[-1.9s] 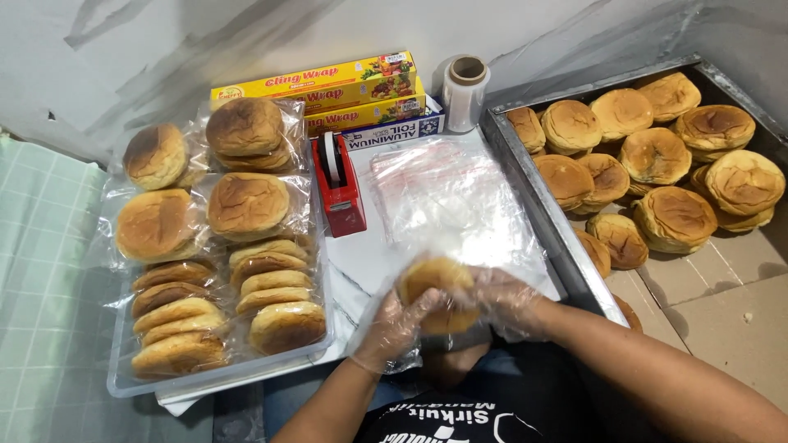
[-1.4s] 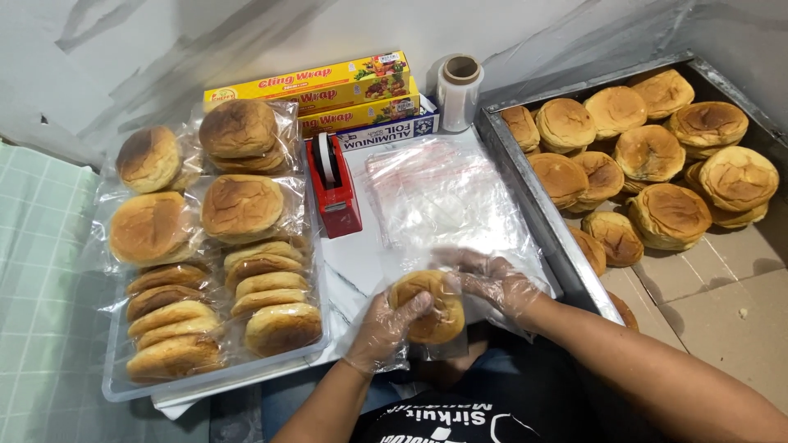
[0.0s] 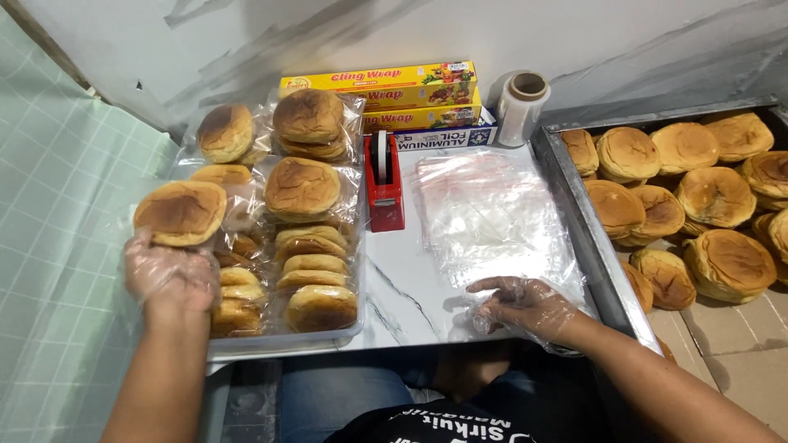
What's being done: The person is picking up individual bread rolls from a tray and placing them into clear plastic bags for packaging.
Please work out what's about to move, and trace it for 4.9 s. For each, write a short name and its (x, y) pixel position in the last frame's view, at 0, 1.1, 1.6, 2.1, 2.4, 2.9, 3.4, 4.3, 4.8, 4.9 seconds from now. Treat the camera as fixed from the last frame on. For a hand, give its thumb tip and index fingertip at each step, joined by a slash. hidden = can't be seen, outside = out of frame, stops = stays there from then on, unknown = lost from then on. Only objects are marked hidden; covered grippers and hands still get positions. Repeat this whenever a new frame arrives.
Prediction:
bread roll sealed in a clear bag: (180, 213) (221, 186) stops
clear plastic bag: hidden (503, 223) (503, 223) (495, 216) (497, 220) (499, 220) (517, 220) (524, 209) (512, 221) (513, 221)
left hand: (148, 227)/(168, 210) outside/(397, 385) (502, 279)/(492, 248) (481, 274)/(472, 265) (482, 274)/(471, 265) (473, 276)/(474, 264) (491, 267)/(490, 258) (489, 239)/(493, 247) stops
right hand: (485, 310)/(469, 292) (518, 260)/(512, 249) (536, 247)/(532, 233) (530, 259)/(530, 239) (540, 253)/(536, 232) (543, 238)/(540, 224) (565, 214)/(578, 193) (547, 232)/(575, 204) (527, 248)/(557, 196) (528, 247)/(558, 195)

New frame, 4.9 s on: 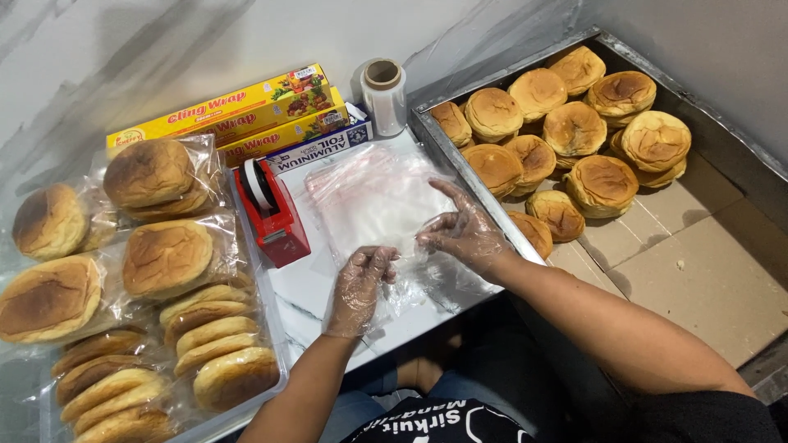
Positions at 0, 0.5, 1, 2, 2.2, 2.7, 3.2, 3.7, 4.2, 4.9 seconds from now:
clear plastic bag: (389, 226) (390, 232) (390, 232) (410, 233) (412, 229) (411, 236) (414, 246) (446, 275) (473, 272) (473, 284)
left hand: (382, 247)/(390, 251) (392, 254)/(386, 254) (395, 259)/(385, 238) (386, 251)/(370, 223) (367, 245)/(347, 218) (367, 251)/(345, 228) (367, 258)/(341, 228) (409, 251)/(370, 203) (467, 260)/(459, 232) (443, 243)/(441, 241)
right hand: (418, 242)/(431, 181) (418, 259)/(426, 192) (419, 274)/(419, 189) (477, 211)/(503, 181) (450, 193)/(459, 171) (448, 200)/(461, 156) (442, 230)/(442, 177) (498, 261)/(495, 197) (503, 264)/(485, 218) (481, 276)/(474, 221)

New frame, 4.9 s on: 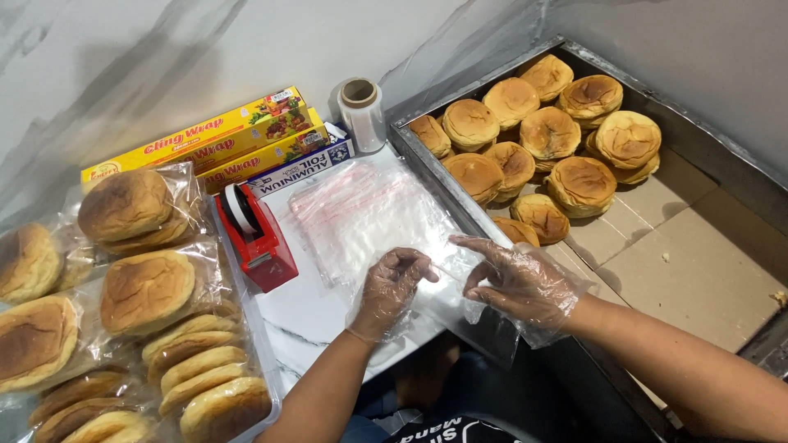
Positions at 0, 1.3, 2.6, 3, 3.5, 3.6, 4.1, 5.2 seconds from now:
clear plastic bag: (458, 298) (443, 267) (435, 281) (430, 251) (396, 237) (401, 238) (412, 242) (410, 242)
left hand: (427, 257)/(426, 255) (423, 264)/(414, 243) (471, 315)/(468, 304) (451, 290)/(446, 296) (370, 254)/(380, 236) (374, 251)/(382, 228) (387, 250)/(390, 228) (387, 247)/(389, 227)
right hand: (466, 288)/(455, 232) (478, 255)/(468, 232) (432, 318)/(432, 257) (441, 305)/(430, 257) (558, 178)/(555, 158) (587, 152)/(588, 141) (543, 238)/(545, 243) (517, 237)/(528, 223)

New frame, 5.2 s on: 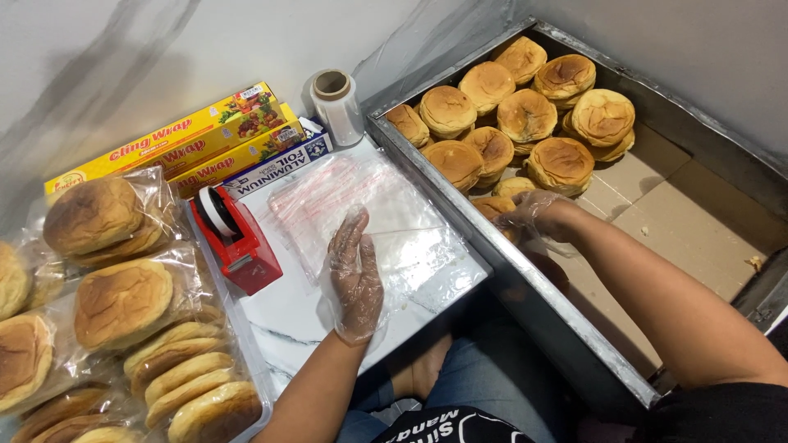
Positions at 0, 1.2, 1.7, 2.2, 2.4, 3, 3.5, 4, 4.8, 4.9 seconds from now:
clear plastic bag: (392, 230) (393, 230) (392, 228) (392, 226) (397, 233) (416, 234) (426, 231) (421, 245) (393, 229) (391, 228)
golden-brown bread roll: (495, 212) (517, 170) (525, 163) (449, 295) (427, 263) (415, 232) (420, 227) (414, 241) (368, 229) (367, 228)
right hand: (500, 219)/(510, 205) (524, 180)/(524, 153) (545, 167)/(507, 144) (466, 275)/(447, 255) (446, 261)/(437, 248) (450, 254)/(442, 246) (454, 216)/(433, 213) (444, 235)/(432, 213) (481, 209)/(484, 170) (464, 239)/(465, 185)

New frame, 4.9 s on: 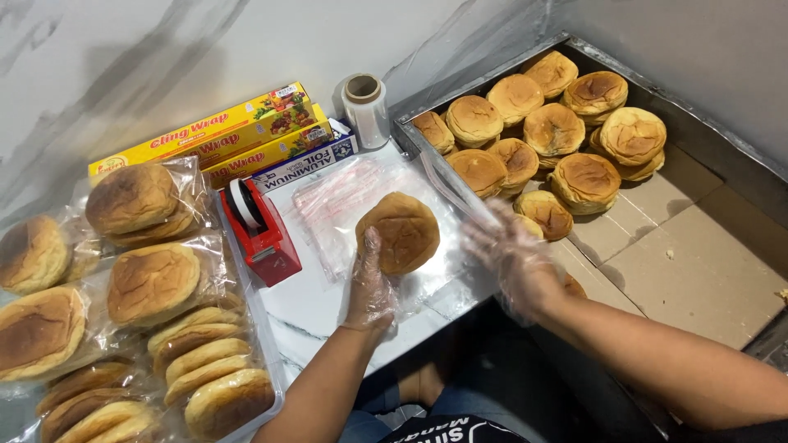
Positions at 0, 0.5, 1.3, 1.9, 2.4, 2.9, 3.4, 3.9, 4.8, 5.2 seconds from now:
clear plastic bag: (416, 234) (439, 239) (436, 257) (434, 254) (433, 255) (432, 254) (427, 251) (424, 247) (428, 265) (429, 259)
golden-brown bread roll: (398, 233) (431, 241) (437, 259) (434, 252) (433, 256) (432, 256) (427, 251) (424, 247) (421, 264) (430, 257)
left hand: (371, 220)/(391, 207) (404, 229)/(417, 215) (390, 229)/(399, 229) (394, 233)/(396, 233) (381, 232)/(387, 248) (382, 235)/(387, 252) (376, 234)/(381, 251) (367, 233)/(378, 246) (382, 241)/(378, 265) (381, 235)/(360, 228)
right hand: (487, 250)/(491, 197) (479, 232)/(466, 214) (463, 228)/(460, 235) (477, 232)/(474, 226) (479, 226)/(485, 239) (487, 225)/(490, 201) (485, 228)/(491, 198) (475, 233)/(490, 198) (440, 290)/(430, 270) (454, 270)/(443, 240)

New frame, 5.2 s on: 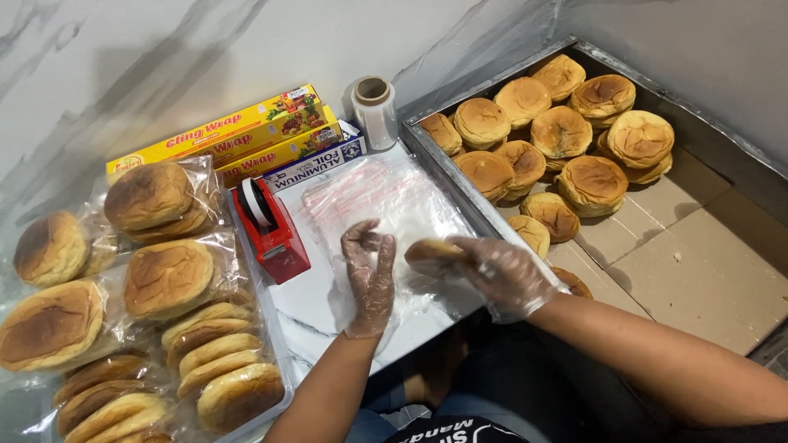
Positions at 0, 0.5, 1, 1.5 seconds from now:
clear plastic bag: (436, 258) (431, 246) (443, 263) (449, 269)
golden-brown bread roll: (437, 257) (435, 252) (445, 262) (453, 266)
left hand: (390, 234)/(369, 226) (448, 256)/(455, 229) (465, 267)/(465, 251) (455, 277)/(456, 257)
right hand: (461, 270)/(450, 241) (456, 265)/(454, 235) (470, 249)/(471, 240) (516, 204)/(505, 198)

